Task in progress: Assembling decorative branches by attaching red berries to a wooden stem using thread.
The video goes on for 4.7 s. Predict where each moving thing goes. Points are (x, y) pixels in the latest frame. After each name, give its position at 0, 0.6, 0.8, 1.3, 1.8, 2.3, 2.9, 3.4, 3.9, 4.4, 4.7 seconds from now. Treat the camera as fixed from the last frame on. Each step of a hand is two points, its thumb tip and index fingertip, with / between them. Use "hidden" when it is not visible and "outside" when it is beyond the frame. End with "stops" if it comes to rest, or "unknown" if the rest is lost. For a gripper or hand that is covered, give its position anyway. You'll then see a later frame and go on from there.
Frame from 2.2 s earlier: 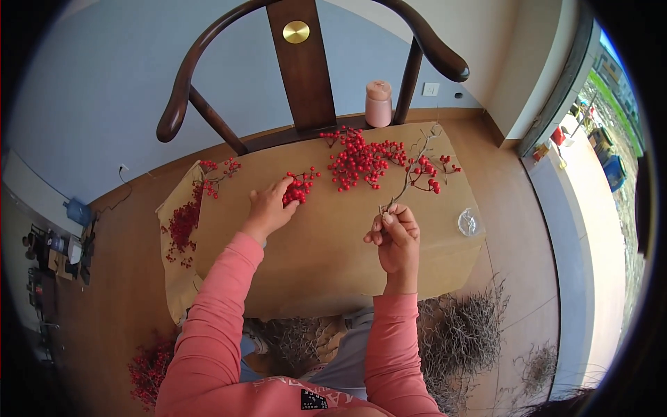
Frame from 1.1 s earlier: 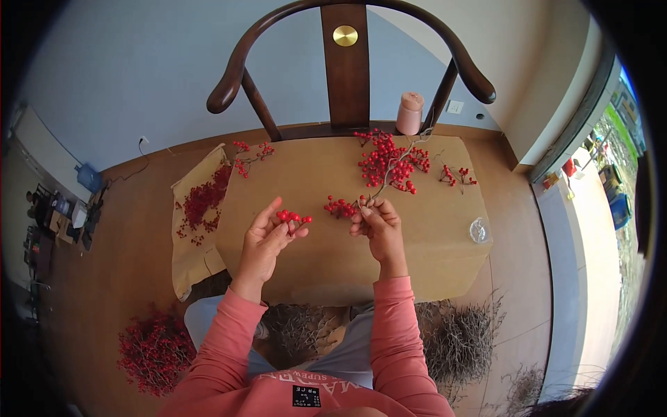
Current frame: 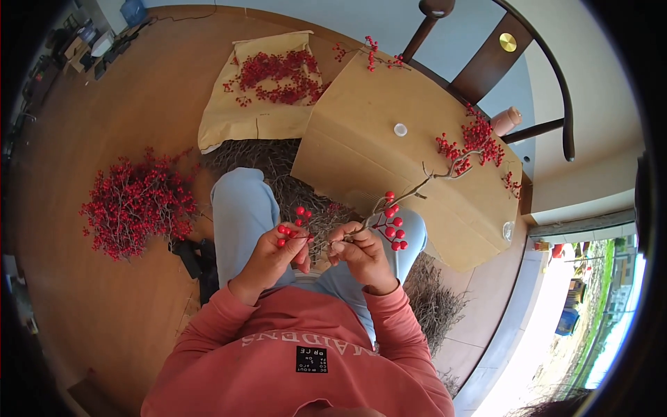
twisted wooden branch: (401, 198) (386, 177) (388, 176) (382, 174) (322, 164) (296, 165) (339, 172) (288, 166) (361, 173) (344, 175) (337, 188)
red berry sprig: (295, 227) (302, 234) (303, 233) (301, 241) (295, 251) (298, 251) (303, 239) (307, 254) (309, 235) (322, 221) (314, 237)
left hand: (302, 242)/(307, 240) (309, 252)/(316, 246) (308, 253)/(316, 244) (313, 260)/(317, 251) (308, 259)/(311, 253) (308, 260)/(310, 248) (310, 259)/(313, 247) (314, 261)/(322, 249) (311, 255)/(318, 237) (325, 228)/(330, 207) (332, 236)/(332, 227)
right hand: (338, 240)/(337, 233) (341, 250)/(340, 245) (337, 258)/(335, 253) (336, 259)/(337, 253) (335, 263)/(337, 257) (336, 259)/(335, 254) (335, 257)/(337, 250) (337, 255)/(339, 251) (333, 253)/(334, 236) (330, 258)/(331, 230) (332, 264)/(334, 234)

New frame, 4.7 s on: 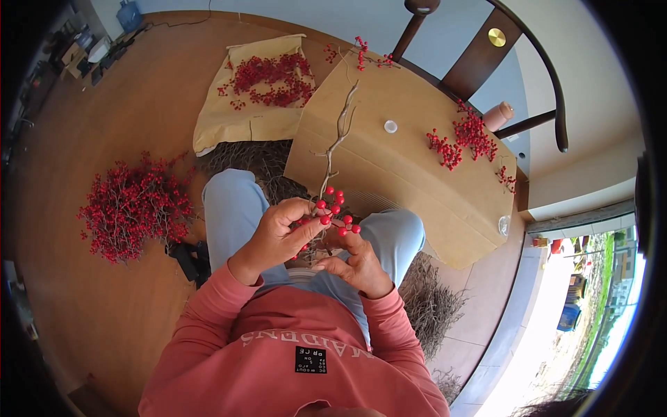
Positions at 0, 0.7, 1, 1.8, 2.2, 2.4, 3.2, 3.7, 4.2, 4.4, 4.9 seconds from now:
twisted wooden branch: (326, 182) (368, 213) (410, 185) (403, 151) (417, 160) (446, 169) (449, 165) (452, 164) (447, 164) stops
red berry sprig: (304, 231) (334, 264) (380, 222) (389, 185) (386, 191) (409, 195) (418, 188) (422, 181) (425, 191) stops
left hand: (321, 230)/(322, 221) (338, 241)/(336, 236) (333, 211)/(334, 201) (384, 143)/(382, 126) (384, 139)/(383, 120) (397, 137)/(403, 118) (426, 154)/(432, 147) (428, 160)/(430, 158) (428, 157)/(430, 156) (429, 156)/(433, 155) (430, 157)/(436, 155)
right hand: (323, 260)/(324, 229) (369, 206)/(367, 198) (403, 175)/(404, 171) (400, 136)/(401, 130) (423, 147)/(423, 143) (449, 158)/(451, 156) (456, 159)/(457, 157) (449, 160)/(451, 160) (443, 165)/(443, 166) stops

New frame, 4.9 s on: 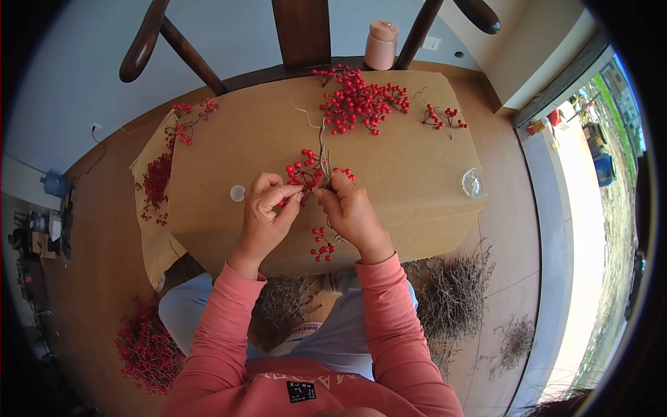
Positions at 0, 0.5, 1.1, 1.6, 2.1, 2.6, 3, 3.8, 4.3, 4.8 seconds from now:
twisted wooden branch: (325, 188) (328, 187) (325, 187) (325, 185) (327, 184) (341, 184) (343, 180) (348, 184) (324, 197) (338, 225)
red berry sprig: (322, 245) (319, 249) (317, 246) (307, 252) (307, 254) (304, 239) (301, 233) (298, 251) (286, 293) (324, 284)
red berry sprig: (291, 186) (288, 187) (290, 187) (294, 187) (297, 187) (309, 188) (310, 185) (312, 187) (296, 186) (306, 203)
left hand: (296, 198)/(301, 190) (297, 199)/(301, 193) (297, 197)/(302, 192) (300, 197)/(304, 197) (301, 196)/(305, 197) (297, 201)/(296, 186) (296, 202)/(297, 185) (304, 224)/(303, 205) (296, 258)/(302, 243) (305, 270)/(311, 260)
right hand: (321, 196)/(324, 195) (321, 193)/(322, 196) (320, 191)/(322, 197) (317, 190)/(316, 190) (317, 189)/(316, 190) (341, 171)/(339, 172) (351, 165)/(347, 165) (359, 171)/(356, 167) (342, 189)/(342, 176) (332, 216)/(334, 205)

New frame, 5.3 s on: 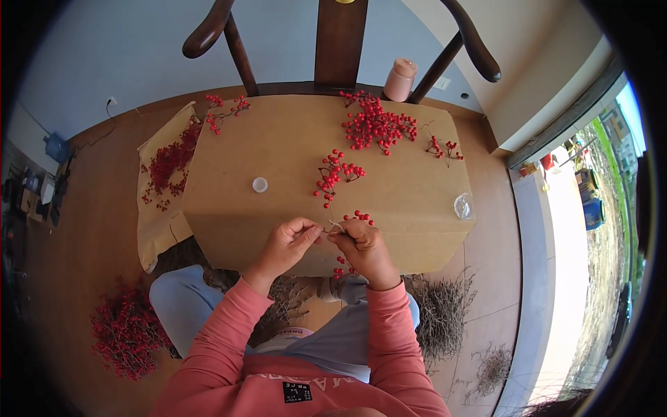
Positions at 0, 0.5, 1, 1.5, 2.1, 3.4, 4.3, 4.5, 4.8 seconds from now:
twisted wooden branch: (342, 234) (357, 223) (304, 216) (303, 217) (319, 219) (390, 215) (326, 237) (338, 239) (313, 242)
red berry sprig: (342, 269) (339, 274) (302, 267) (302, 272) (299, 267) (360, 245) (305, 288) stops
red berry sprig: (359, 218) (340, 219) hidden hidden (305, 215) hidden hidden (323, 227) (323, 226)
red berry sprig: hidden hidden hidden hidden hidden hidden (290, 228) (295, 241) (276, 261)
small white plastic cap: (260, 185) (266, 188) (273, 191) (282, 211) (267, 188) hidden (265, 188) stops
left hand: (316, 232)/(320, 227) (290, 178)/(293, 169) (269, 202)/(264, 188) (281, 217)/(280, 206) (267, 198)/(262, 181) (335, 160)/(339, 154) (289, 246)/(292, 235) (292, 254)/(297, 248) (276, 266)/(275, 264)
right hand: (338, 236)/(337, 232) (348, 222)/(351, 213) (292, 219)/(290, 214) (294, 214)/(292, 215) (313, 213)/(314, 208) (384, 204)/(393, 196) (314, 243)/(314, 239) (319, 250)/(321, 241) (301, 249)/(299, 247)

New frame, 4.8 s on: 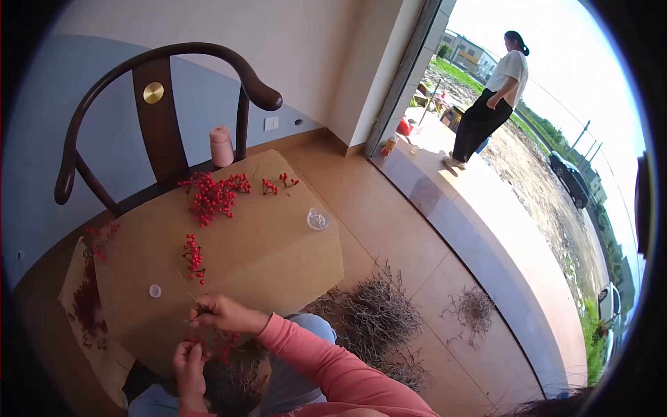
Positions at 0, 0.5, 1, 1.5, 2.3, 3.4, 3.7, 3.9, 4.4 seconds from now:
twisted wooden branch: (203, 313) (208, 312) (217, 307) (210, 313) (207, 313) (205, 305) (189, 321) (181, 344) (113, 395)
red berry sprig: (220, 348) (221, 345) (223, 342) (223, 353) (221, 355) (206, 349) (199, 370) (203, 392) outside
red berry sprig: (202, 297) (202, 297) (203, 297) (199, 305) (200, 303) (189, 302) (173, 318) (161, 344) (99, 400)
red berry sprig: (194, 342) (174, 331) (183, 315) (178, 322) (178, 321) (173, 311) (163, 298) (162, 306) (62, 362)
left hand: (196, 346)/(195, 345) (178, 338)/(178, 333) (191, 331)/(190, 324) (193, 335)/(191, 332) (192, 331)/(191, 331) (189, 330)/(184, 322) (182, 356)/(172, 345) (191, 373)/(186, 364) (128, 408)/(126, 403)
right hand: (199, 323)/(195, 321) (199, 321)/(198, 320) (211, 321)/(207, 321) (207, 328)/(206, 327) (205, 324)/(204, 323) (201, 316)/(196, 311) (190, 311)/(184, 313) (180, 324)/(171, 327) (156, 357)/(143, 348)

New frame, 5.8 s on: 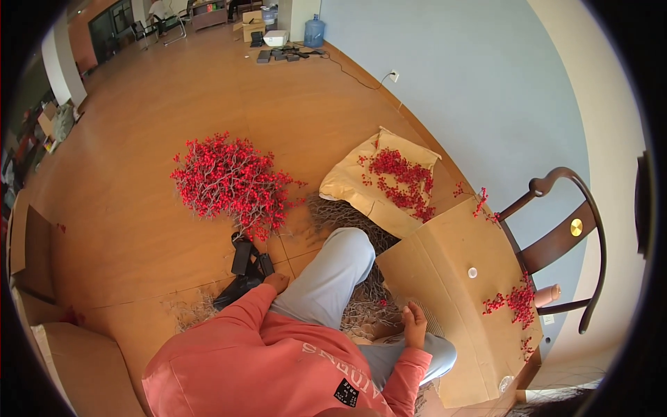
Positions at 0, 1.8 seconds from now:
left hand: (287, 277)/(283, 282) (329, 175)/(327, 154)
right hand: (407, 311)/(408, 305) outside/(436, 405)

